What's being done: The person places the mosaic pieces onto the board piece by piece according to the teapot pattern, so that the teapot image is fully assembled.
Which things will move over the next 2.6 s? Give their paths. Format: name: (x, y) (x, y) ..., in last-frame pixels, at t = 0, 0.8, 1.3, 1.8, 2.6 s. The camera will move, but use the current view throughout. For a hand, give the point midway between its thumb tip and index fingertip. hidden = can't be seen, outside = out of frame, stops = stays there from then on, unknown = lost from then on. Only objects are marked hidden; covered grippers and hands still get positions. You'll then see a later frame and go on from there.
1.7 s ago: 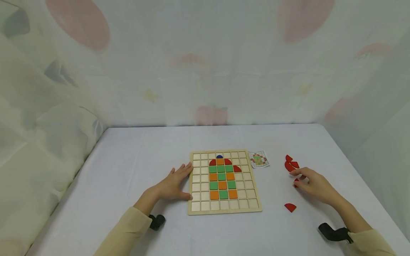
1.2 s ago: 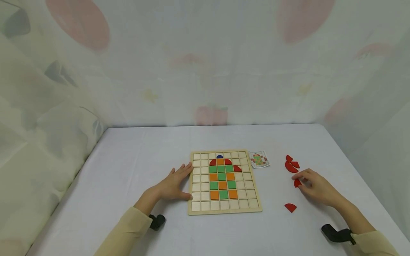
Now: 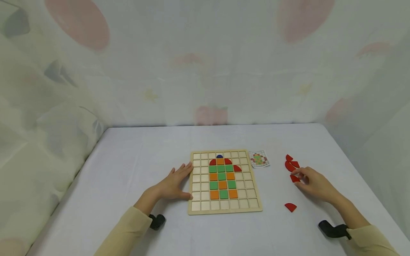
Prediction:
red quarter-circle tile: (295, 178) (291, 176) (278, 174) (260, 172) hidden
right hand: (291, 181) (288, 179) (274, 176) (255, 174) unknown

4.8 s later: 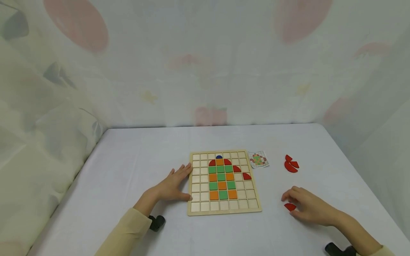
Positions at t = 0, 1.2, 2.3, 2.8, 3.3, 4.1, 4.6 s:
red quarter-circle tile: (290, 207) (282, 186) (280, 190) (274, 186) (260, 183) (249, 183) (249, 184)
right hand: (282, 209) (275, 191) (276, 193) (269, 189) (255, 186) (243, 186) (243, 186)

